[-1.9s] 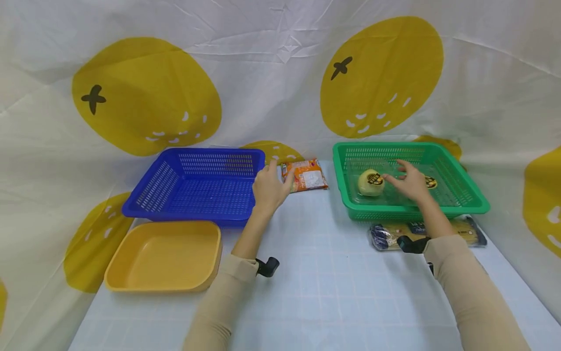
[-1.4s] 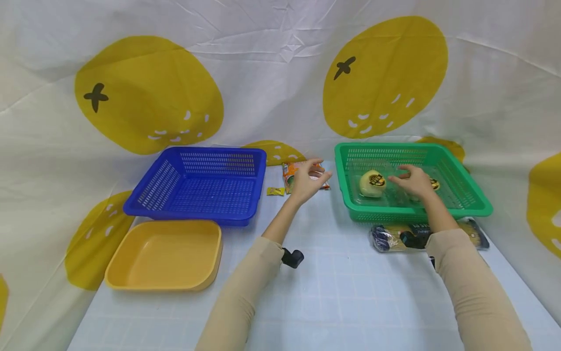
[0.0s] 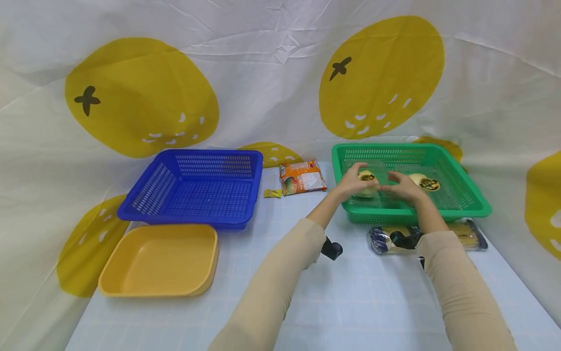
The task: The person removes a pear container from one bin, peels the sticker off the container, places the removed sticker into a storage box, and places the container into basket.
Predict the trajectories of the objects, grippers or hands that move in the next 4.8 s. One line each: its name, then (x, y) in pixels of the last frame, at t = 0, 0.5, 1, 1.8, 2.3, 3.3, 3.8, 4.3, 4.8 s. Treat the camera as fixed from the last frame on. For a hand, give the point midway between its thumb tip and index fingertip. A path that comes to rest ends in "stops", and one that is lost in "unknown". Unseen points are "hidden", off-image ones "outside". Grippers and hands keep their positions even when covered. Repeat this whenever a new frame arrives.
clear plastic container with a pear: (368, 182) (369, 182) (373, 181) (380, 174) (377, 173) (355, 190) (338, 201) (320, 210) (304, 224)
black and gold sticker: (368, 176) (370, 178) (374, 177) (385, 170) (383, 168) (358, 186) (341, 199) (322, 208) (305, 223)
left hand: (375, 173) (373, 175) (371, 171) (370, 173) (366, 172) (335, 192) (316, 206) (297, 218) (281, 232)
right hand: (385, 179) (385, 179) (391, 176) (406, 172) (408, 173) (387, 195) (369, 207) (349, 217) (329, 232)

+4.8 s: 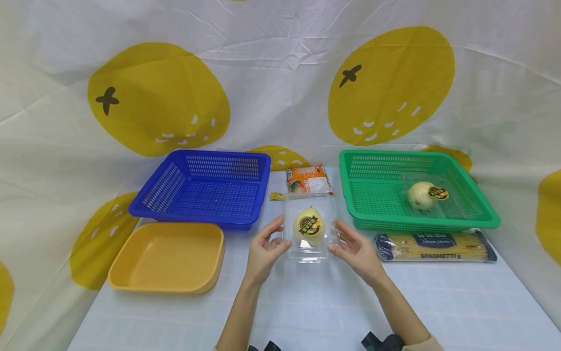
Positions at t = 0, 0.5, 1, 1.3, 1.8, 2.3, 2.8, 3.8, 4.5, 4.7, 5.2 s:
clear plastic container with a pear: (309, 226) (303, 233) (303, 237) stops
black and gold sticker: (309, 225) (304, 233) stops
left hand: (285, 234) (281, 240) (282, 243) (282, 243) (282, 242) (294, 228) (299, 227) (303, 231) stops
right hand: (334, 236) (327, 243) stops

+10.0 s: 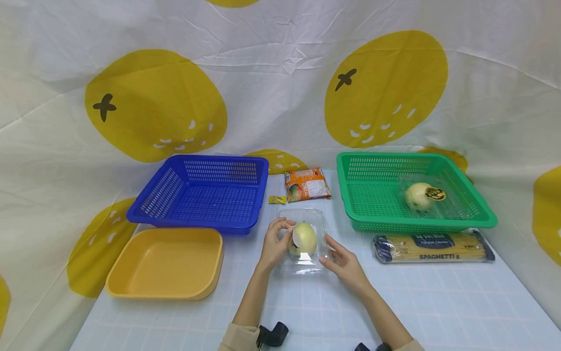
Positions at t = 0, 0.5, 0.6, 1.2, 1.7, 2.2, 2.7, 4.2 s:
black and gold sticker: (295, 240) (293, 240) (293, 239) (294, 234) (277, 233) (226, 237) (184, 249) (173, 254)
left hand: (291, 234) (290, 233) (290, 233) (287, 231) (268, 232) (214, 235) (172, 248) (166, 253)

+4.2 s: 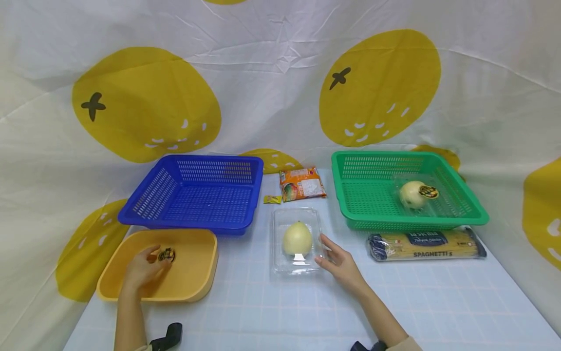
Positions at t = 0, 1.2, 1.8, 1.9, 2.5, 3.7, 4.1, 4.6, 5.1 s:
clear plastic container with a pear: (297, 240) (297, 240) (297, 240) (297, 240) (297, 240) (297, 241) (297, 240) (297, 232) (290, 222)
left hand: (159, 255) (193, 238) (256, 246) (260, 246) (273, 243) (277, 254) (276, 255) (273, 246) (264, 235)
right hand: (319, 249) (318, 249) (319, 249) (319, 249) (319, 249) (320, 250) (320, 251) (321, 244) (314, 234)

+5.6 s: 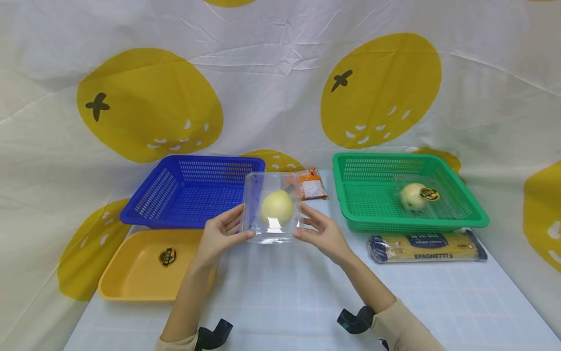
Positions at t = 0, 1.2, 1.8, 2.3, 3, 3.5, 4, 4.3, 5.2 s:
clear plastic container with a pear: (273, 207) (233, 189) (219, 188) (208, 186) (199, 187) (197, 189) (193, 195) (194, 200) (196, 200)
left hand: (246, 220) (206, 198) (193, 199) (181, 197) (169, 193) (166, 190) unknown
right hand: (296, 219) (253, 196) (236, 195) (223, 192) (213, 193) (210, 194) (202, 200) (203, 204) (230, 190)

